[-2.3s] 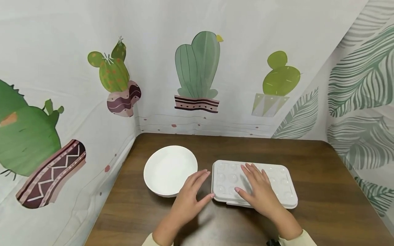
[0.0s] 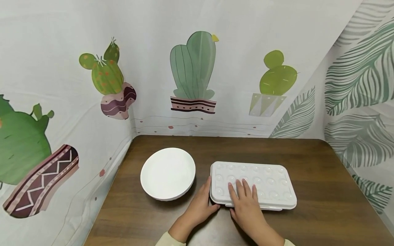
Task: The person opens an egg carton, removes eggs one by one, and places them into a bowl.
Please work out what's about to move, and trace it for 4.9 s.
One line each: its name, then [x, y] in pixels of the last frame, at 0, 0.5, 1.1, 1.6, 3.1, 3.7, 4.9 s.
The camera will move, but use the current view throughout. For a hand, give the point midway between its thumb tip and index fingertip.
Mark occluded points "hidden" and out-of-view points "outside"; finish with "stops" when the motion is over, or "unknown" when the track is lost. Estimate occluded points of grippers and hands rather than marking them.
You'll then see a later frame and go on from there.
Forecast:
right hand: [225, 196] [224, 192] [224, 189] [224, 189] [223, 191] [223, 191] [232, 193]

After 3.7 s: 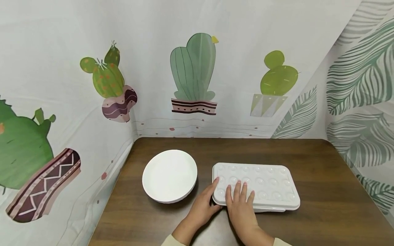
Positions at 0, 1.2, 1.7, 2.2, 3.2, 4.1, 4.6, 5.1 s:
right hand: [225, 193] [235, 195] [236, 195] [241, 193] [246, 198] [248, 193] stops

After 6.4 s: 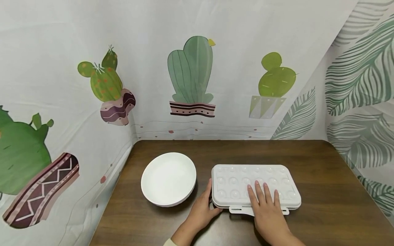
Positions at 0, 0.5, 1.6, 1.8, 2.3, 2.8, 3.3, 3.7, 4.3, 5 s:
white plastic egg carton with hinged lid: [255, 187] [257, 186] [256, 182] [256, 181] [255, 179] [255, 178] [254, 176] [254, 174] [254, 172] [253, 169]
right hand: [248, 196] [249, 196] [255, 185] [256, 180] [257, 169] [256, 161] [255, 153] [255, 145] [253, 140] [250, 135]

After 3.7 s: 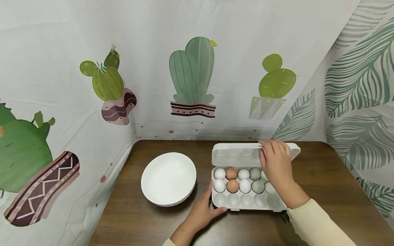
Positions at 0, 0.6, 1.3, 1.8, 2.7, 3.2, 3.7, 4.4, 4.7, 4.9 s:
white plastic egg carton with hinged lid: [254, 174] [254, 172] [253, 169] [253, 168] [251, 168] stops
right hand: [255, 145] [253, 140] [250, 135] [250, 135] [247, 134] [245, 134] [244, 135] stops

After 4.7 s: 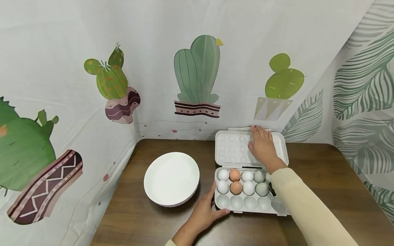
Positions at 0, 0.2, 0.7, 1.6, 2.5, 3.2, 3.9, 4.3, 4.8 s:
left hand: [217, 193] [217, 193] [217, 194] [217, 194] [212, 197] [212, 200] [213, 199] stops
right hand: [247, 134] [246, 135] [244, 139] [233, 155] [225, 176] [218, 187] stops

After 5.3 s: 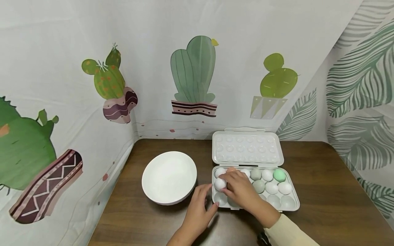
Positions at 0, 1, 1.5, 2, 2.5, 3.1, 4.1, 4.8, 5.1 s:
white egg: [220, 184] [219, 192] [218, 194] [218, 193] [215, 190] [207, 184] [189, 178] [176, 175] [174, 176]
left hand: [211, 193] [213, 191] [213, 193] [214, 193] [211, 191] [204, 185] [185, 179] [172, 176] [170, 177]
right hand: [216, 183] [216, 191] [215, 192] [216, 192] [219, 186] [224, 184] [227, 184] stops

